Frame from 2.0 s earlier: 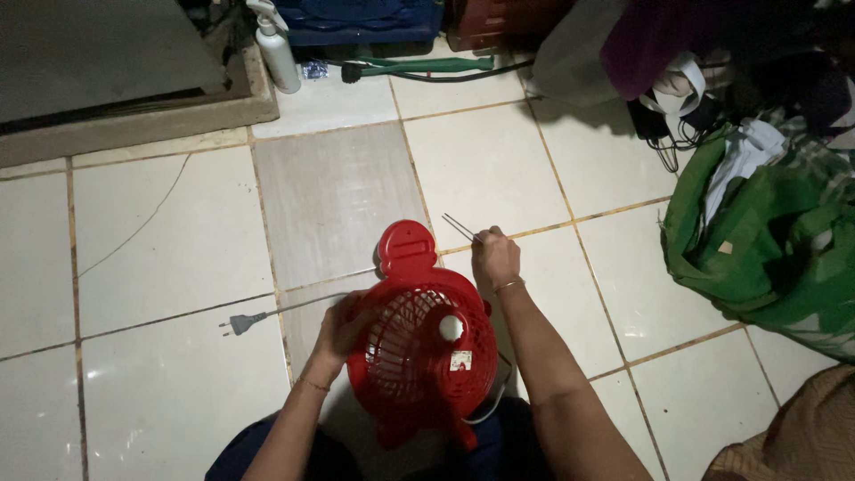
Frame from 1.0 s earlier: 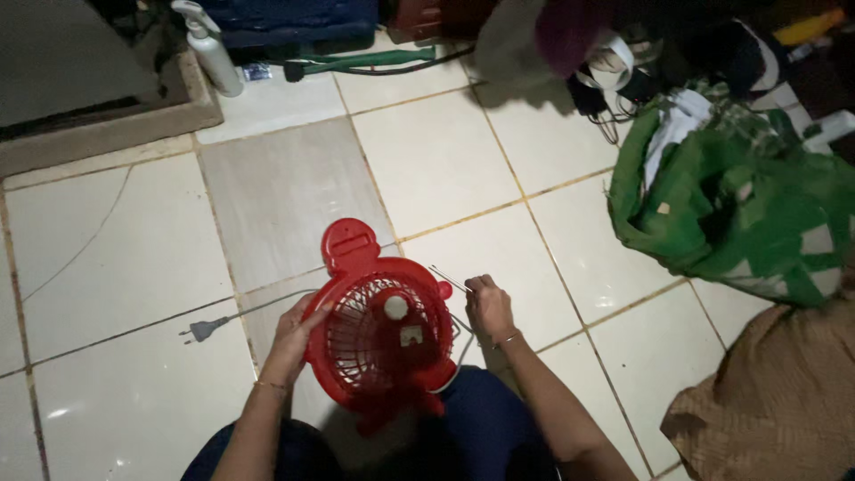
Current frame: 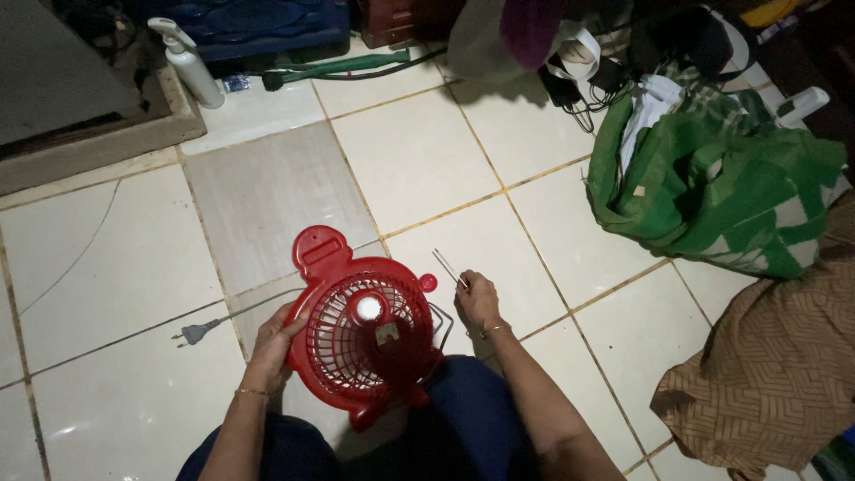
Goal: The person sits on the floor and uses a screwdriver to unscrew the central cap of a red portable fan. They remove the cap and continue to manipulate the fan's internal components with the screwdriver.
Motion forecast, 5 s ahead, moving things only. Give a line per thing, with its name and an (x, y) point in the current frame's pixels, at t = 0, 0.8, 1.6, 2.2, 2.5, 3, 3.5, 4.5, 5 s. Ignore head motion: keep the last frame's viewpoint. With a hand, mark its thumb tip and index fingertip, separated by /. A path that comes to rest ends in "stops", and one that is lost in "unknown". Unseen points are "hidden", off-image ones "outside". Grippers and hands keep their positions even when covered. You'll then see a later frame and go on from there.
red portable fan: (361, 331) (363, 332) (349, 338) (347, 336) (341, 334) (345, 340) (344, 342) (353, 340) (356, 342)
yellow-handled screwdriver: (462, 282) (478, 268) (349, 265) (382, 277) (373, 281) (385, 286) (383, 282) (321, 274) (326, 275)
right hand: (459, 288)/(463, 286) (460, 278)/(456, 268) (332, 276)/(329, 267) (373, 279)/(378, 283) (361, 283)/(371, 285) (371, 289)/(377, 293) (367, 286)/(368, 292) (332, 289)/(322, 292) (329, 290)/(325, 294)

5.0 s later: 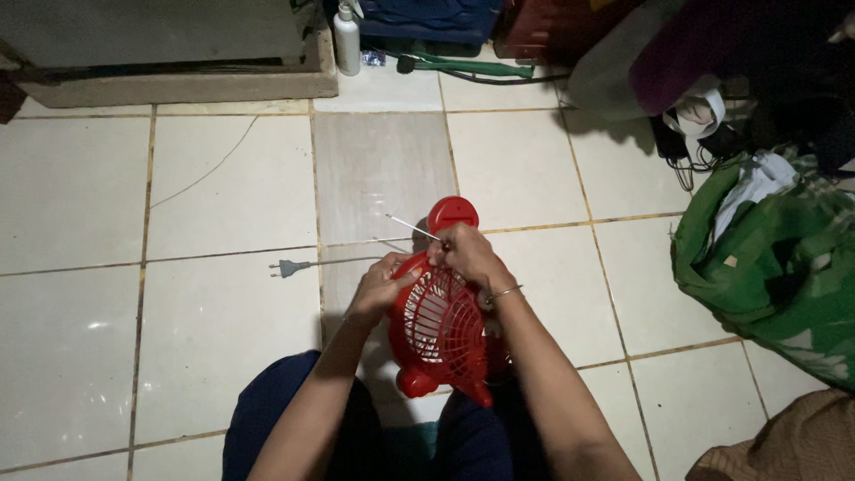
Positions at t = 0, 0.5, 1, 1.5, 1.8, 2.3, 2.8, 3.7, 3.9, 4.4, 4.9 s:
yellow-handled screwdriver: (438, 240) (461, 278) (456, 281) (454, 277) (451, 272) (446, 274) (441, 279) (449, 288) stops
right hand: (436, 256)/(432, 258) (478, 296)/(463, 270) (469, 293)/(460, 287) (464, 286)/(454, 275) (457, 280)/(465, 273) (446, 292)/(449, 278) (448, 295)/(443, 279) (447, 291)/(453, 282) (457, 301)/(454, 292) (455, 301)/(465, 281) (438, 305)/(446, 286)

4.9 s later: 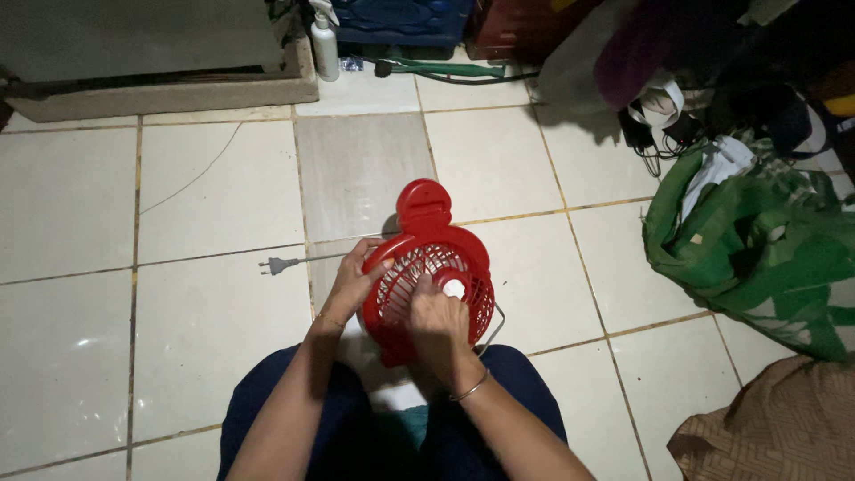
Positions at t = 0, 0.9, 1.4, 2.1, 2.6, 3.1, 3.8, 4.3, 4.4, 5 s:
right hand: (418, 297)/(425, 277) (418, 276)/(418, 290) (418, 285)/(421, 281) (417, 277)/(420, 295) (430, 295)/(428, 274) (419, 282)/(418, 284) (424, 277)/(424, 277) (417, 294)/(419, 284) (423, 295)/(420, 282) (422, 279)/(422, 284)

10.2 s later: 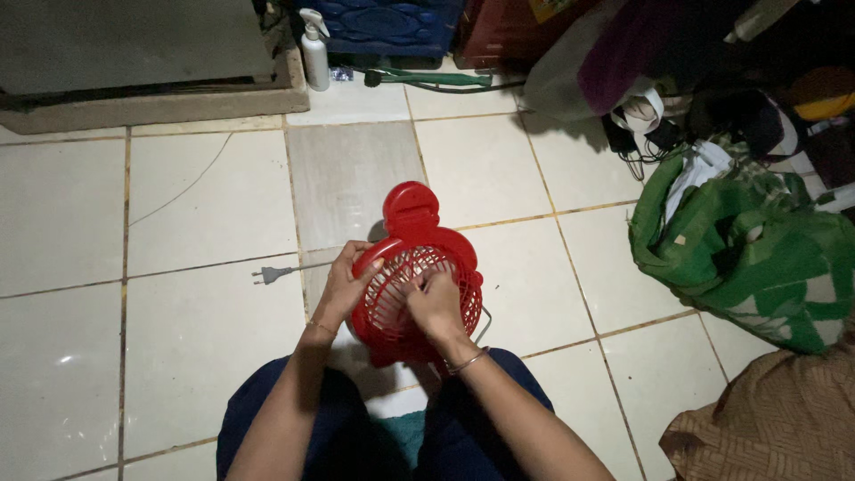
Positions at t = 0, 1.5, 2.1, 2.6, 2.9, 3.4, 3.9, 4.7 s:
yellow-handled screwdriver: (418, 283) (399, 288) (409, 285) (410, 283) (404, 283) (413, 277) (406, 278) (411, 272)
right hand: (407, 283)/(411, 291) (410, 293)/(404, 285) (417, 296)/(417, 274) (408, 281)/(420, 268) (396, 290)/(408, 276) (407, 275)/(411, 282) (410, 285)/(410, 274) (407, 268)/(417, 277)

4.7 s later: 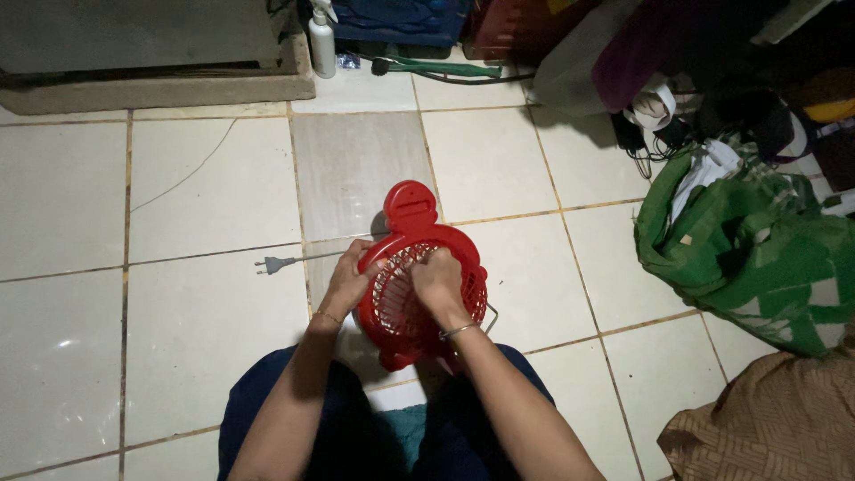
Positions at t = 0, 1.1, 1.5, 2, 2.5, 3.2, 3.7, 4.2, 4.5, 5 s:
red portable fan: (418, 289) (423, 290) (424, 289) (411, 290) (412, 291) (416, 292) (419, 292) (419, 298) (419, 299) (415, 310)
yellow-handled screwdriver: (417, 266) (412, 275) (417, 275) (428, 272) (408, 279) (405, 275) (403, 275) (419, 269) (411, 277) (398, 293)
left hand: (385, 261)/(380, 247) (387, 263)/(383, 247) (389, 262)/(384, 246) (374, 261)/(372, 251) (373, 261)/(372, 252) (379, 264)/(377, 254) (380, 263)/(378, 253) (380, 273)/(376, 263) (380, 273)/(375, 261) (370, 289)/(368, 276)
right hand: (413, 262)/(423, 272) (409, 280)/(419, 269) (416, 278)/(416, 277) (429, 274)/(429, 275) (414, 285)/(406, 275) (413, 288)/(404, 261) (406, 296)/(407, 265) (415, 269)/(414, 276) (406, 281)/(416, 276) (398, 295)/(398, 289)

